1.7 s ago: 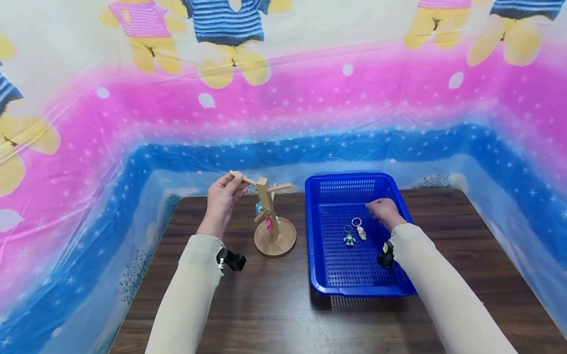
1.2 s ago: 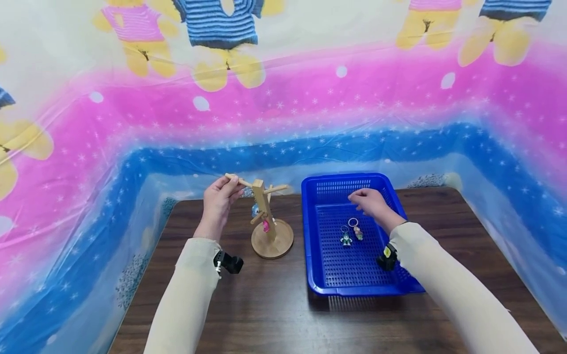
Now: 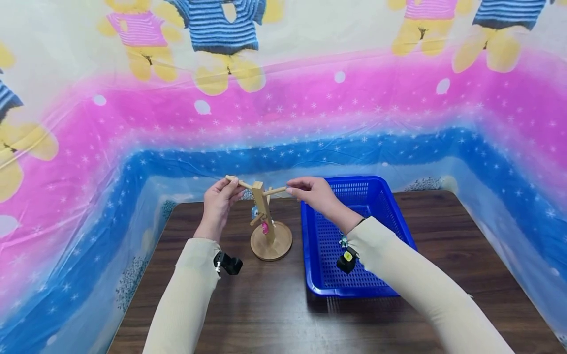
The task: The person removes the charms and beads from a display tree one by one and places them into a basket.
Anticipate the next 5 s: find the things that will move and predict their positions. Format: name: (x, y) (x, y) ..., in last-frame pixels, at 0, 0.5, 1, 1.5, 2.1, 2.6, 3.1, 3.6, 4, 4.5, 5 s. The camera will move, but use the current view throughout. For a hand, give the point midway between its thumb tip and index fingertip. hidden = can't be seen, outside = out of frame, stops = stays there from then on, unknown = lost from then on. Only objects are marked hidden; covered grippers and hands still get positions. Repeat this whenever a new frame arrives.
left hand: (235, 178) (236, 177) (248, 172) (245, 179) (238, 203) stops
right hand: (281, 187) (277, 192) (271, 206) (259, 214) (250, 215) (253, 207) (286, 204) (286, 220) (278, 220) (271, 219) (268, 219)

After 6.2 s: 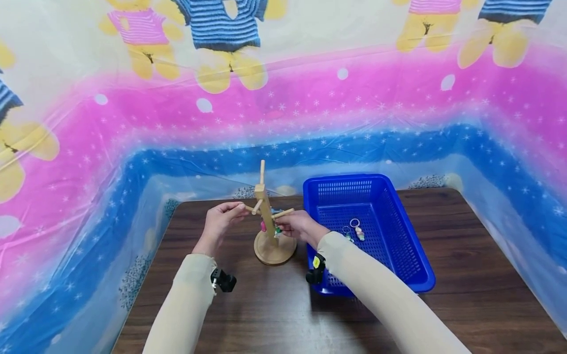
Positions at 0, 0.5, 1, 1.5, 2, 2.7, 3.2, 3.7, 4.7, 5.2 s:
green and white charm keychain: (277, 232) (282, 230) (286, 230) (291, 228) (296, 228) (310, 214) (326, 209) (349, 214) (363, 239) (361, 249)
right hand: (271, 219) (275, 217) (279, 217) (285, 214) (289, 212) (302, 199) (318, 192) (340, 197) (354, 226) (351, 235)

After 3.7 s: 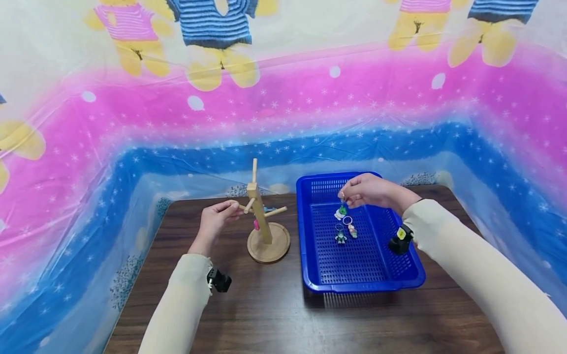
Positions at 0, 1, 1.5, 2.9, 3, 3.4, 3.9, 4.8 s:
green and white charm keychain: (341, 212) (355, 237) (353, 246) (338, 256) (337, 257) stops
right hand: (332, 195) (346, 224) (344, 233) (324, 247) (323, 248) (318, 251) (315, 254) (314, 256)

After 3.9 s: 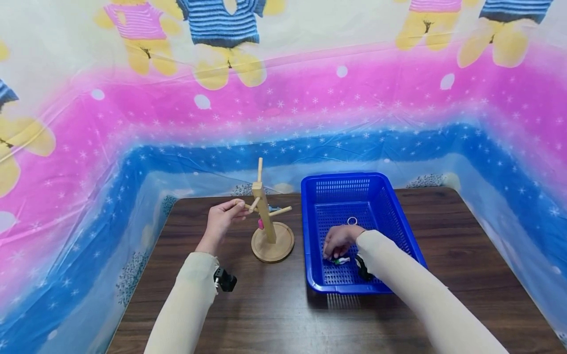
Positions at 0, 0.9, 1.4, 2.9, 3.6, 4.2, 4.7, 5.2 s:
left hand: (242, 201) (243, 201) (243, 201) (243, 201) (243, 201) (246, 195) (253, 192) (251, 194)
right hand: (319, 254) (318, 256) (318, 256) (307, 202) (284, 207) (283, 216) (277, 226) (264, 231)

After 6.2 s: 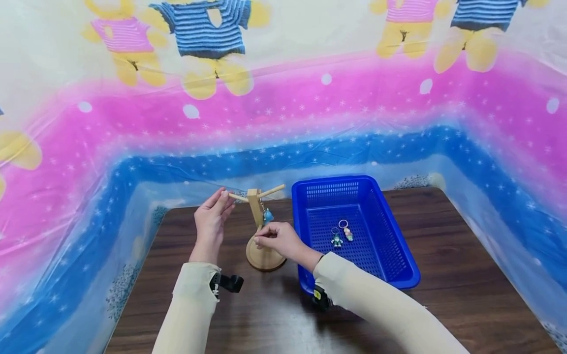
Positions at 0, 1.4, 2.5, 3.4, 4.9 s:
blue figure keychain: (268, 216) (268, 216) (269, 216) (271, 215) (286, 211)
right hand: (251, 235) (272, 201) (257, 195) (259, 194) (277, 187)

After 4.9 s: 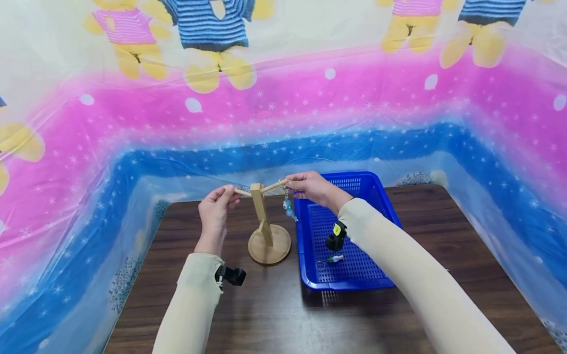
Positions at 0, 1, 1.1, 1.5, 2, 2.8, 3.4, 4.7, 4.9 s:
blue figure keychain: (289, 206) (303, 198) (303, 197) (314, 199) (319, 213) (318, 238) (321, 243) (319, 238) (319, 237)
right hand: (280, 183) (293, 175) (295, 174) (304, 177) (310, 191) (310, 218) (313, 222) (312, 214) (311, 213)

